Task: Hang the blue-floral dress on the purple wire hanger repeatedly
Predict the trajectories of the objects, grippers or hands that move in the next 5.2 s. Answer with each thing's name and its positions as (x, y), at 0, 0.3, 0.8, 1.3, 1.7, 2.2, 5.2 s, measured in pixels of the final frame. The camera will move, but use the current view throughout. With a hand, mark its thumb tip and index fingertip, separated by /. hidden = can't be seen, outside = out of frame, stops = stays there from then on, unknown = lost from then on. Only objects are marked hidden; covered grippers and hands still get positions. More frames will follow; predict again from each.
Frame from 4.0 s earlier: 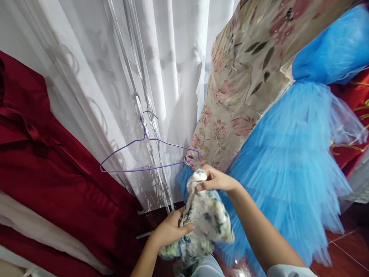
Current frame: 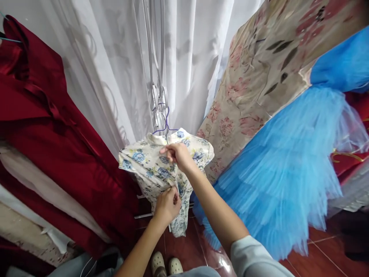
white dress with blue floral print: (166, 175) (172, 181) (160, 168) (176, 173) (180, 207) (194, 201) (158, 179)
left hand: (178, 199)/(179, 200) (161, 166)/(161, 154) (148, 132)/(150, 135) (141, 165)/(146, 165) (174, 175)/(176, 178) (175, 203)/(176, 204) (151, 202)/(146, 195)
right hand: (168, 144)/(163, 152) (171, 146)/(166, 155) (164, 151)/(162, 162) (173, 165)/(169, 175) (174, 187)/(177, 194) (209, 162)/(213, 170) (167, 175)/(171, 185)

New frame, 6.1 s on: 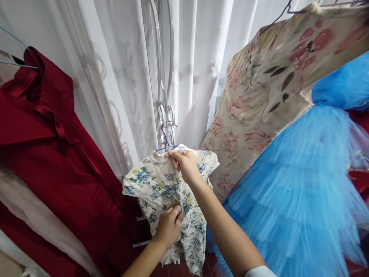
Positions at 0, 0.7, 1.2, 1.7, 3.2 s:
white dress with blue floral print: (170, 196) (175, 192) (178, 211) (192, 248) (160, 197)
left hand: (180, 214)/(183, 216) (143, 153)/(145, 154) (130, 194)/(135, 198) (195, 215)/(193, 205) (137, 153)/(132, 146)
right hand: (171, 153)/(171, 161) (171, 179)/(174, 187) (182, 201)/(183, 210) (203, 209)/(205, 215) (192, 160)/(195, 166)

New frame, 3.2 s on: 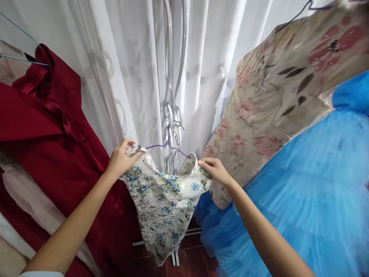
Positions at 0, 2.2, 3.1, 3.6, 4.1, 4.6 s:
white dress with blue floral print: (164, 200) hidden (177, 199) (179, 197) (182, 197) (193, 205)
right hand: (198, 163)/(200, 169) (211, 201)/(210, 202) (184, 222)/(184, 235) (181, 153)/(179, 159) (181, 168)/(181, 175) (188, 196)/(189, 205)

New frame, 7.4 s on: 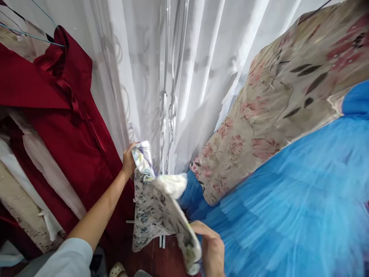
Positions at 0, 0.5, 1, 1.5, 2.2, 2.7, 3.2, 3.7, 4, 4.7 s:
white dress with blue floral print: (161, 208) (160, 206) (159, 204) (149, 190) (161, 185) (161, 183) (160, 176) (171, 237) (198, 230) (158, 184)
right hand: (211, 239)/(187, 235) (195, 241)/(180, 249) (174, 213)/(171, 213) (158, 201)/(160, 209) (166, 157)/(169, 167) (165, 152)/(167, 158) (160, 181)/(163, 185) (173, 205)/(170, 211) unknown

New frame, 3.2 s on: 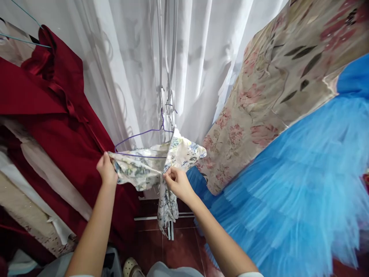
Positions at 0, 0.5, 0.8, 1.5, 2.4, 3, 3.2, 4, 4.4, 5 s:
white dress with blue floral print: (164, 171) (181, 227) (206, 218) (163, 179) (170, 198) (174, 202) (173, 196) (163, 188) (166, 188) (172, 174)
purple wire hanger: (159, 138) (159, 138) (159, 138) (159, 138) (131, 147) (190, 139) (187, 138) (172, 133) stops
left hand: (108, 152)/(114, 158) (178, 180)/(180, 181) (193, 215)/(189, 222) (116, 156)/(117, 155) (129, 132)/(137, 144) (183, 147)/(185, 145) unknown
right hand: (166, 175)/(168, 179) (180, 197)/(177, 203) unknown

